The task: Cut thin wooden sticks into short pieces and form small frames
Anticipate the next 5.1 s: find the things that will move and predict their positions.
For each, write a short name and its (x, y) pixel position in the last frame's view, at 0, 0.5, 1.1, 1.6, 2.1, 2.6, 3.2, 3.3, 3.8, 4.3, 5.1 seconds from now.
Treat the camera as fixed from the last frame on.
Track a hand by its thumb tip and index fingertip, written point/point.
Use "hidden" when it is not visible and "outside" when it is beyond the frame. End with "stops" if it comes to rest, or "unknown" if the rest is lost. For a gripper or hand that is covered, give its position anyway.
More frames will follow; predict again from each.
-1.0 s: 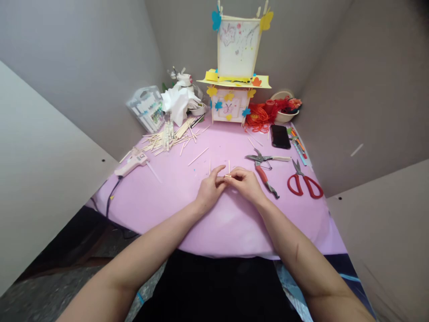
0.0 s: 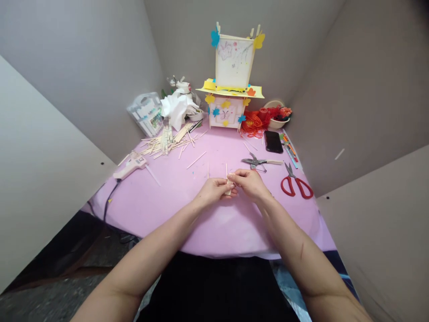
bundle of short wooden sticks: (229, 187) (229, 188) (222, 180) (223, 184) (223, 187) (222, 193) (227, 188) (228, 186) (215, 181) (213, 180) (208, 177)
red-handled pruning shears: (255, 166) (255, 166) (255, 166) (255, 166) (255, 166) (255, 166) (255, 166) (255, 166) (255, 170) (263, 162) (223, 221)
left hand: (236, 184)/(237, 187) (234, 185)/(238, 187) (228, 179)/(231, 179) (230, 183)/(233, 185) (231, 187)/(235, 190) (227, 197)/(233, 198) (234, 195)/(238, 197) (235, 193)/(239, 194) (220, 178)/(222, 180) (218, 178)/(219, 180) (216, 179)/(217, 180)
right hand: (229, 176)/(230, 179) (225, 178)/(231, 181) (225, 194)/(224, 173) (225, 195)/(224, 176) (226, 200)/(225, 182) (225, 196)/(220, 183) (226, 187)/(224, 191) (226, 186)/(224, 189) (249, 178)/(260, 174) (263, 172)/(266, 175) (216, 239)/(210, 192)

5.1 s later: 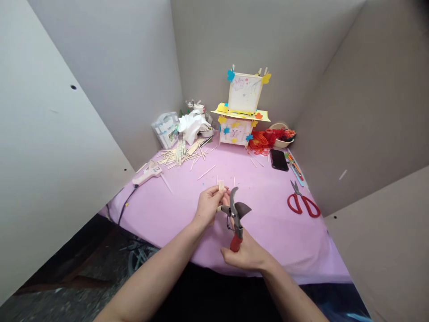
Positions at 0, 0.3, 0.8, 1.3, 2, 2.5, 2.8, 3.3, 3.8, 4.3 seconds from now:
bundle of short wooden sticks: (221, 187) (220, 191) (188, 215) (179, 218) (179, 219) (179, 220) (178, 222) (176, 222) (177, 230) (176, 223)
red-handled pruning shears: (237, 227) (226, 221) (215, 230) (204, 236) (204, 237) (202, 238) (204, 239) (200, 239) (213, 224) (217, 219)
left hand: (229, 189)/(229, 191) (225, 194)/(226, 196) (190, 220)/(196, 217) (181, 225)/(189, 219) (180, 227)/(187, 221) (179, 228)/(187, 222) (178, 229)/(186, 226) (175, 229)/(184, 223) (180, 229)/(187, 229) (180, 220)/(186, 218)
right hand: (227, 247)/(224, 200) (234, 239)/(227, 202) (229, 238)/(221, 216) (218, 242)/(211, 222) (216, 243)/(210, 224) (216, 243)/(209, 225) (219, 244)/(210, 232) (218, 247)/(206, 229) (225, 239)/(214, 220) (225, 238)/(217, 216)

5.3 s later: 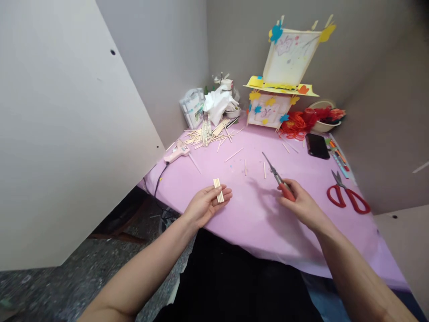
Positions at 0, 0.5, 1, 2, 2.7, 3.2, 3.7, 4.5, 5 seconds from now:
bundle of short wooden sticks: (219, 190) (266, 162) (279, 166) (283, 167) (285, 163) (264, 170) stops
red-handled pruning shears: (280, 182) (290, 163) (290, 169) stops
short wooden stick: hidden hidden hidden hidden (245, 145) (261, 171) hidden hidden hidden
left hand: (222, 188)/(226, 187) (276, 160)/(274, 164) (283, 168)/(284, 173) (217, 136)/(219, 138) (244, 143)/(242, 142) (260, 174)/(263, 172) (260, 175)/(262, 175) (255, 174)/(258, 171) unknown
right hand: (280, 197)/(280, 182) (289, 165)/(302, 160) (285, 165)/(279, 158) (282, 169)/(280, 166) (284, 163)/(279, 166) (266, 169)/(263, 170) (265, 172)/(263, 172) (263, 174)/(262, 175) (264, 173)/(262, 176)

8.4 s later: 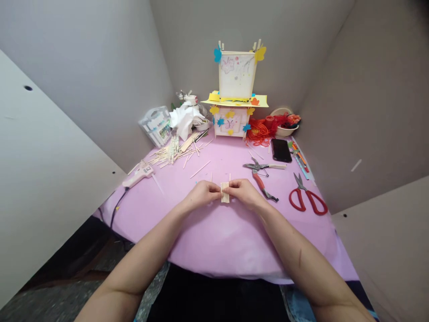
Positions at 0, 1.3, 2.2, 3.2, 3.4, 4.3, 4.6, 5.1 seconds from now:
left hand: (223, 195)/(222, 200) (154, 151)/(155, 152) (156, 157)/(157, 157) (224, 186)/(224, 185) (223, 187)/(225, 186) (219, 177)/(218, 174) (200, 165)/(200, 166) (169, 153)/(168, 151)
right hand: (224, 190)/(225, 193) (223, 190)/(222, 193) (222, 192)/(222, 194) (226, 187)/(226, 189) (225, 187)/(225, 188) (226, 188)/(226, 191) (225, 194)/(223, 195) (223, 197)/(219, 200)

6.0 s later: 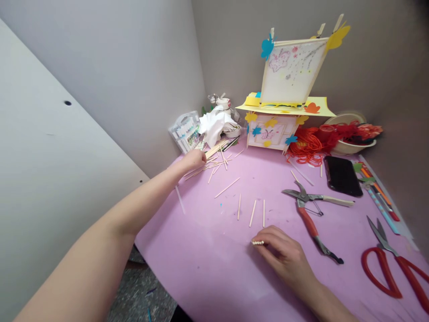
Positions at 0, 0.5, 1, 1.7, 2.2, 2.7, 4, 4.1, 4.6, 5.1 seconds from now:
bundle of short wooden sticks: (258, 243) (259, 244) (265, 235) (270, 229) stops
short wooden stick: hidden hidden (231, 192) (265, 231) (263, 231) (245, 208) (253, 211) stops
short wooden stick: hidden hidden hidden hidden hidden hidden (248, 208) (258, 222) (262, 228) (263, 230)
left hand: (204, 164)/(206, 164) (204, 169)/(205, 170) (230, 194)/(233, 194) (261, 236)/(264, 236) (260, 236)/(265, 237) (243, 213)/(246, 204) (248, 210)/(248, 209) (257, 224)/(259, 225) (262, 234)/(266, 232) (261, 235)/(265, 233)
right hand: (261, 243)/(255, 245) (261, 243)/(255, 246) (264, 237)/(262, 240) (271, 233)/(268, 233) stops

